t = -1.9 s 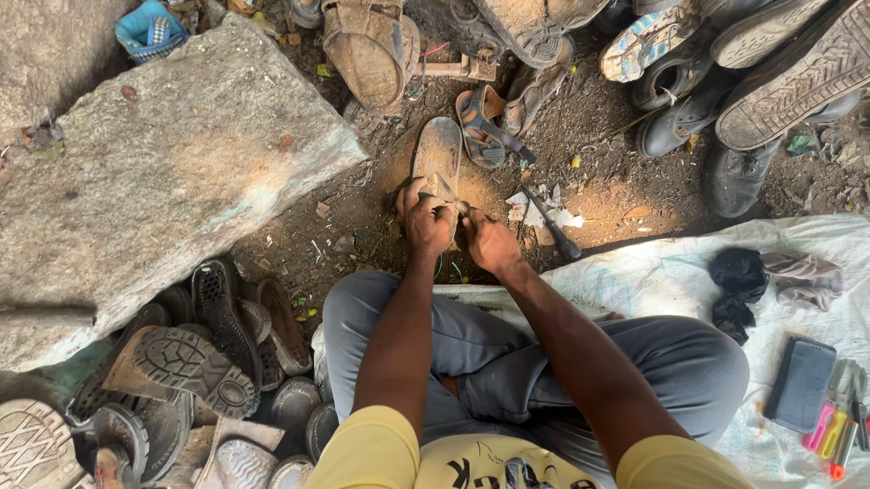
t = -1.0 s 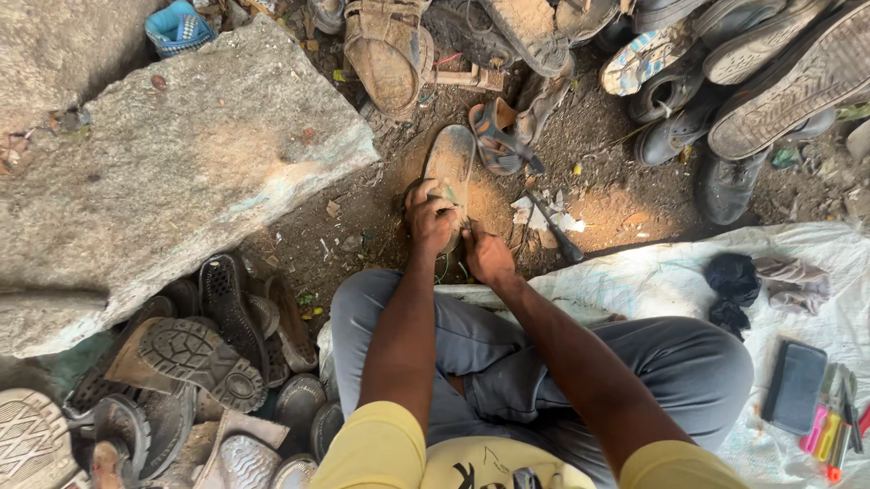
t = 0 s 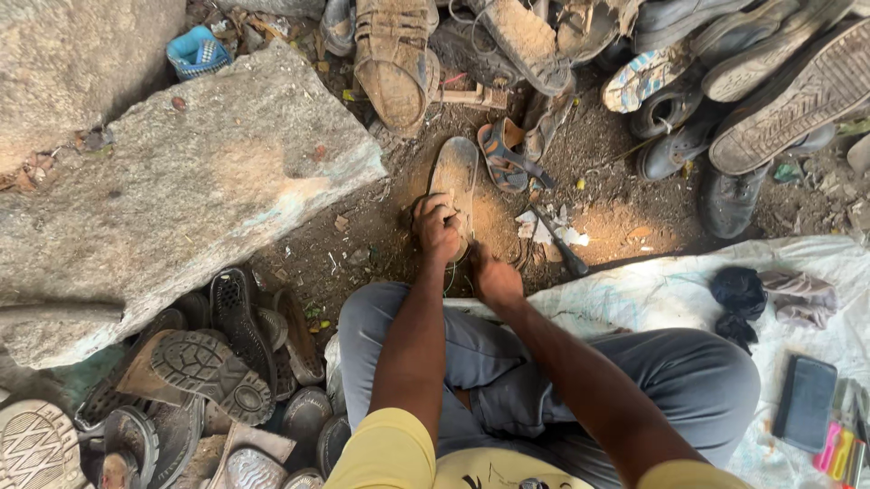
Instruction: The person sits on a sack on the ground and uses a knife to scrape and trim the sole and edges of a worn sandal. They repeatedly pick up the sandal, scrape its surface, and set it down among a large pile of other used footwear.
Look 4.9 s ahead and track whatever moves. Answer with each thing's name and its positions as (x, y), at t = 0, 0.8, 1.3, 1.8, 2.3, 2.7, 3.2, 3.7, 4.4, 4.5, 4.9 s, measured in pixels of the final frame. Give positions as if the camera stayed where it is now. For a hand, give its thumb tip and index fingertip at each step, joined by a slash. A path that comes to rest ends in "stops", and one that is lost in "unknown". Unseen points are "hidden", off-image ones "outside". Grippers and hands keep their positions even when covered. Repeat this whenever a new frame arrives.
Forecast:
knife: (470, 242) (475, 243) (481, 255) (552, 216) (576, 200) (502, 221) (488, 205) (496, 217) (493, 234) (487, 243) (484, 253)
tan flat sandal: (450, 193) (443, 186) (457, 197) (477, 204) (460, 229) (445, 223) stops
left hand: (454, 216)/(451, 213) (456, 211)/(452, 207) (447, 199)/(444, 199) (470, 234)/(466, 208) (484, 239)/(486, 227) (482, 214)/(459, 200) (476, 216)/(465, 204) (481, 207)/(477, 198) (480, 208)/(461, 198) (479, 211)/(465, 205) (478, 210)/(472, 207)
right hand: (476, 263)/(486, 254) (480, 260)/(484, 258) (491, 278)/(498, 270) (541, 237)/(541, 237) (560, 221)/(557, 216) (509, 238)/(508, 235) (496, 222)/(499, 224) (505, 233)/(508, 232) (491, 233)/(494, 254) (490, 257)/(493, 255) (486, 267)/(489, 266)

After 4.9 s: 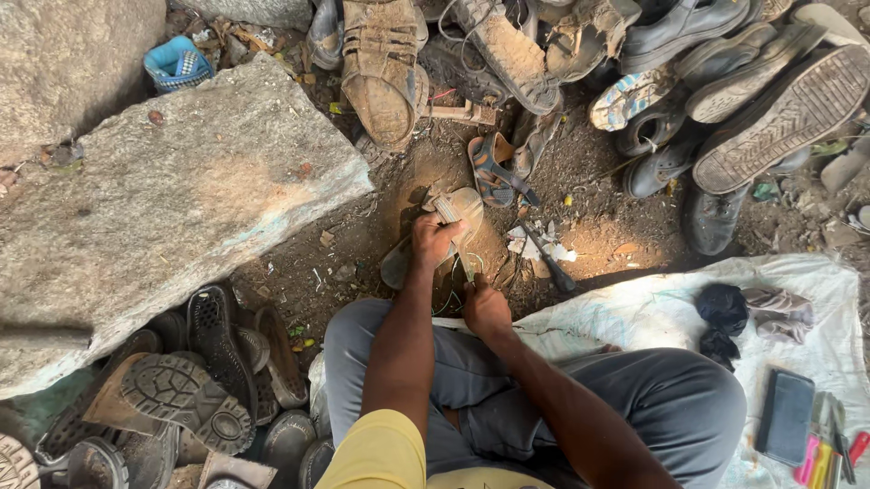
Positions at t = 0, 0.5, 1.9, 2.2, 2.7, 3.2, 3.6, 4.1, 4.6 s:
knife: (468, 270) (504, 234) (671, 198) (692, 184) (663, 179) (512, 239) (515, 239) (490, 222) (488, 234)
tan flat sandal: (434, 235) (434, 238) (190, 405) hidden hidden hidden hidden hidden hidden
small blue and orange sandal: (495, 170) (495, 170) (495, 170) (498, 168) (467, 193) (453, 205) (456, 207) (464, 207) (470, 212)
left hand: (462, 226)/(456, 223) (461, 221)/(461, 214) (249, 385)/(223, 401) (510, 216)/(505, 185) (501, 205)/(476, 207) (465, 211)/(449, 197) (478, 217)/(462, 215) stops
right hand: (469, 285)/(473, 284) (483, 255)/(501, 246) (630, 225)/(644, 222) (645, 218)/(658, 212) (630, 211)/(640, 200) (527, 260)/(527, 245) (526, 260)/(523, 246) (491, 231)/(493, 228) (490, 246)/(486, 246)

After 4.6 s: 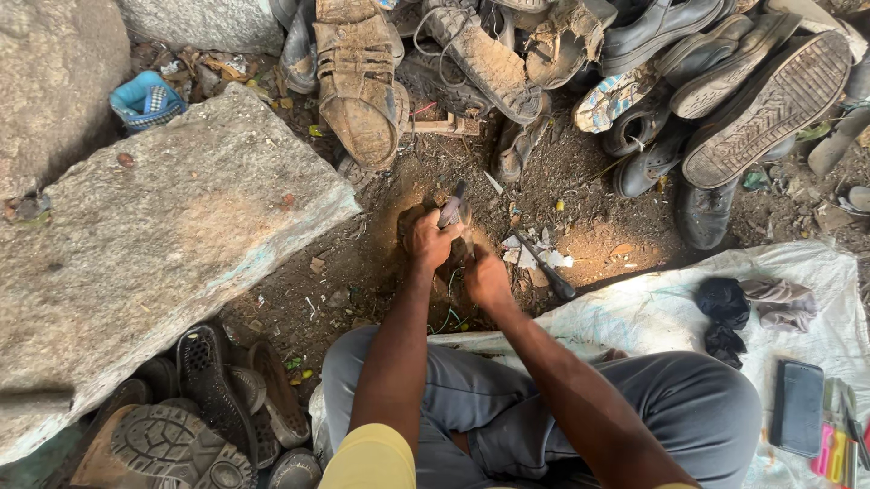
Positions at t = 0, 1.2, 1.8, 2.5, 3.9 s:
knife: (468, 244) (452, 259) (459, 250) (457, 255) (455, 263)
left hand: (460, 226)/(443, 226) (444, 213)/(439, 210) (448, 232)/(431, 224) (454, 220)/(441, 228) (449, 212)/(440, 225)
right hand: (471, 257)/(467, 257) (453, 271)/(455, 268) (462, 267)/(468, 258) (458, 275)/(464, 272) (452, 279)/(461, 270)

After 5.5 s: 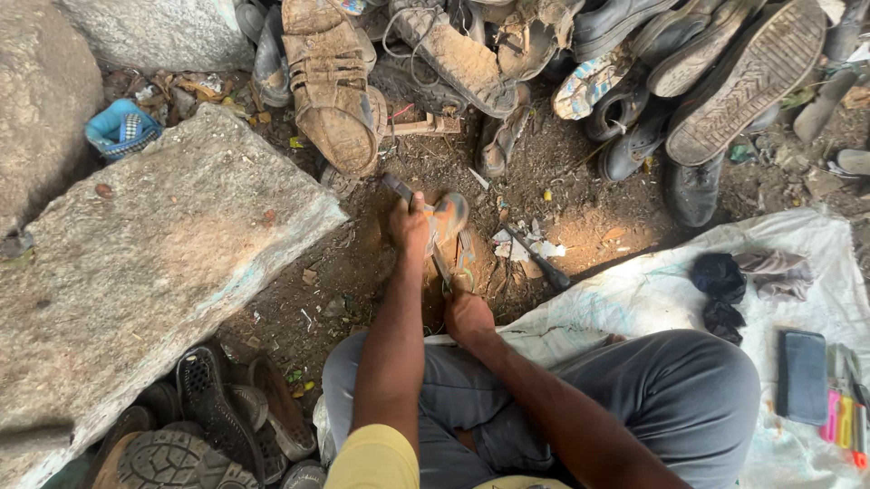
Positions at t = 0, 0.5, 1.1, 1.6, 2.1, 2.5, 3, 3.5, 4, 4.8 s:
knife: (442, 268) (479, 250) (459, 263) (460, 250) (459, 252) (454, 250) (450, 242) (448, 254) (452, 258) (466, 285)
small blue and orange sandal: (443, 227) (433, 235) (449, 237) (461, 232) (462, 230) (459, 219) (452, 217) (451, 219) (450, 222) (453, 227)
left hand: (417, 196)/(423, 207) (412, 230)/(403, 233) (436, 249)/(433, 238) (437, 253)/(434, 224) (437, 241)/(434, 216) (443, 233)/(443, 216) (456, 208)/(444, 194) (456, 206)/(440, 196) (454, 207)/(438, 205) (456, 229)/(440, 231)
right hand: (450, 288)/(452, 288) (490, 280)/(496, 258) (471, 287)/(471, 264) (467, 268)/(467, 251) (460, 271)/(464, 251) (460, 260)/(458, 264) (455, 250)/(457, 248) (460, 273)/(457, 277) (462, 281)/(453, 251) (491, 309)/(499, 314)

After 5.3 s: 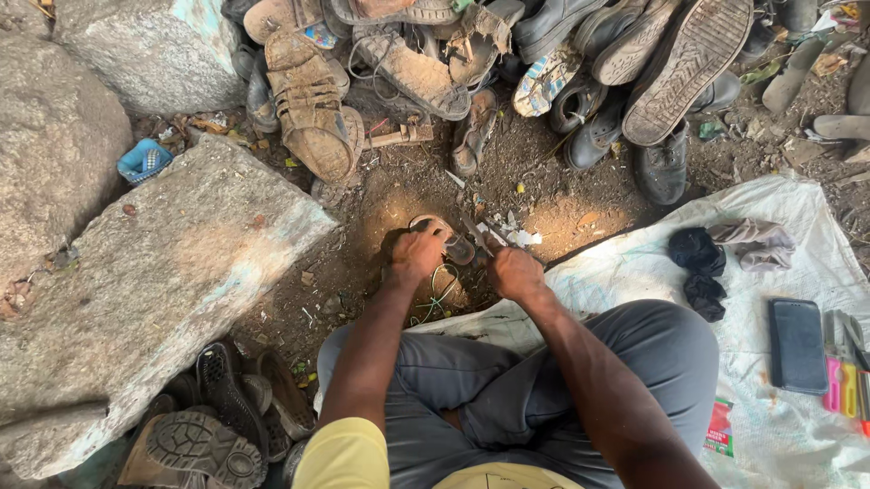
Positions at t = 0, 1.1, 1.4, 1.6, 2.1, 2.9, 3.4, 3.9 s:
knife: (480, 239) (443, 229) (442, 233) (450, 241) (453, 240) (457, 258) stops
small blue and orange sandal: (443, 239) (427, 224) (427, 223) (430, 224) stops
left hand: (428, 245)/(442, 230) (433, 247)/(425, 239) (435, 239)/(428, 235) (435, 237)/(432, 231) (438, 240)/(433, 233) (438, 238)/(434, 235) stops
right hand: (493, 260)/(492, 235) (448, 242)/(445, 220) (453, 249)/(450, 234) (458, 258)/(462, 266) (454, 254)/(455, 245) (460, 269)/(464, 259) (462, 281)/(468, 284) (460, 287)/(463, 276)

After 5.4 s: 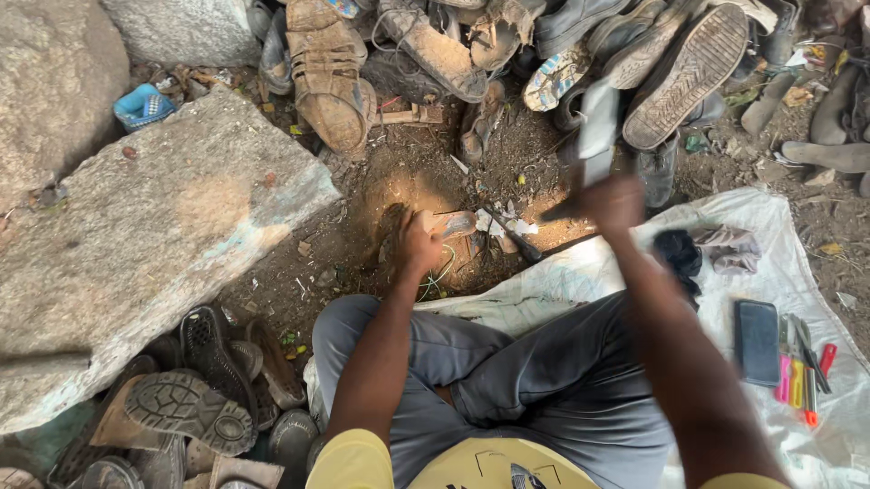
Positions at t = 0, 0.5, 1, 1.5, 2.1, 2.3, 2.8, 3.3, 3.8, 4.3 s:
knife: (595, 136) (580, 193) (536, 187) (540, 204) (509, 226) (522, 215) stops
small blue and orange sandal: (443, 227) (424, 209) hidden hidden hidden hidden hidden hidden hidden hidden
dusty worn shoe with laces: (435, 53) (435, 53) (435, 53) (435, 53) (435, 53) (435, 53) (423, 84) (436, 202) (428, 207) (435, 214)
left hand: (441, 233)/(431, 218) (428, 222)/(415, 195) (310, 317)/(273, 306) (288, 375)/(253, 372) (464, 218)/(446, 208) (506, 139)/(487, 133) (423, 136)/(422, 139) (474, 241)/(455, 234) (440, 201)/(403, 167) (425, 235)/(436, 189)
right hand: (594, 185)/(602, 174) (581, 210)/(599, 188) (547, 217)/(549, 186) (551, 237)/(551, 207) (540, 244)/(534, 235) (544, 236)/(542, 234) (547, 229)/(542, 224) (549, 231)/(540, 225) (541, 231)/(534, 224) (541, 229)/(534, 221)

